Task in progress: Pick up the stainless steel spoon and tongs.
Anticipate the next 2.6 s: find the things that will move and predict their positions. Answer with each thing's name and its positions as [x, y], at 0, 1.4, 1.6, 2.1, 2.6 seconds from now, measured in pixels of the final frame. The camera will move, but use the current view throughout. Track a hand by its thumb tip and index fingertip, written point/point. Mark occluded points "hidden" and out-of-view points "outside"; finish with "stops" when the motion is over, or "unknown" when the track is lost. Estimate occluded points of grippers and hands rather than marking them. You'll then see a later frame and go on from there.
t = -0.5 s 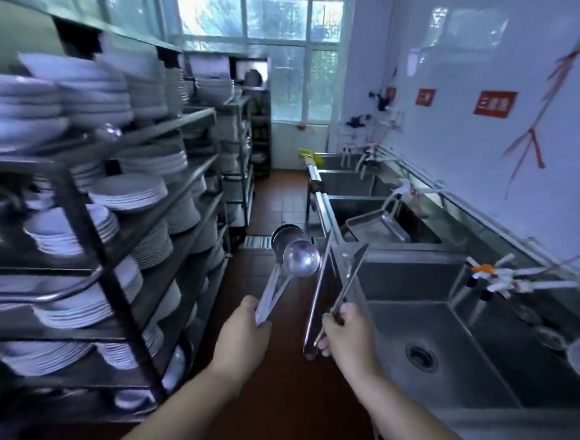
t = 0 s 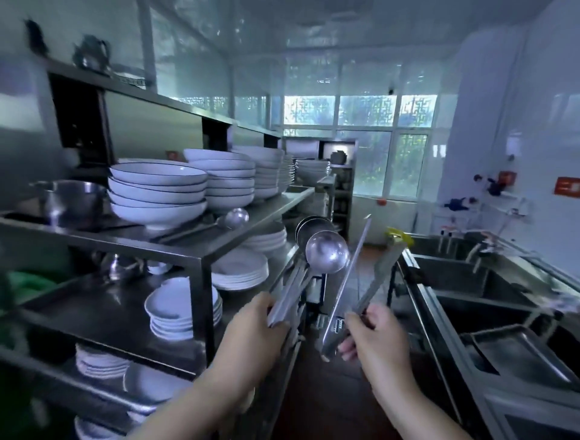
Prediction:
bunch of stainless steel ladle spoons: [311, 260] [240, 209] [236, 207] [242, 198] [242, 198]
stainless steel tongs: [356, 289] [250, 207] [244, 205] [224, 204] [221, 221]
left hand: [281, 321]/[279, 318] [205, 229]/[203, 226] [207, 223]/[202, 222] [207, 217]/[204, 218] [195, 229]/[200, 226]
right hand: [346, 316]/[350, 316] [256, 216]/[252, 215] [248, 215]/[246, 216] [232, 211]/[229, 205] [258, 210]/[253, 209]

